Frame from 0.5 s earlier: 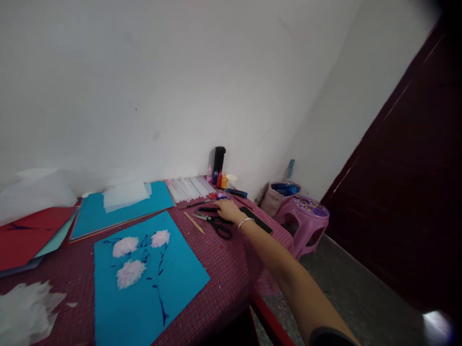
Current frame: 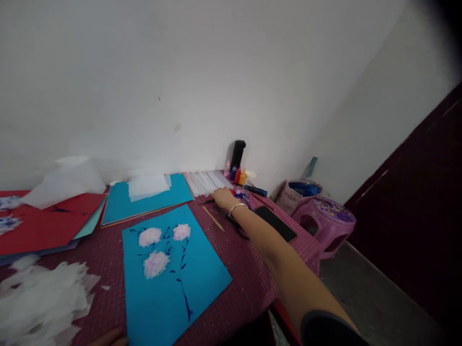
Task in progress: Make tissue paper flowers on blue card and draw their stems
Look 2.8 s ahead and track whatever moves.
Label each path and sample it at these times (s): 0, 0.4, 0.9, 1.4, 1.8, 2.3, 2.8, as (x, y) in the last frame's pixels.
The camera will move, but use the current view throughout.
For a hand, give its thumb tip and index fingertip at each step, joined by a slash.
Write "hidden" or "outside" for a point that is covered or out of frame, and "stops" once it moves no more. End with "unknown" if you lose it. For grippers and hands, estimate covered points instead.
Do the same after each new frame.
thick black marker: (231, 209) (235, 212) (241, 218) stops
slim black pen: (208, 202) (197, 202) outside (229, 336) (224, 342) outside outside
right hand: (212, 203)/(212, 198) (207, 206)/(205, 204) outside outside (233, 344)/outside outside outside

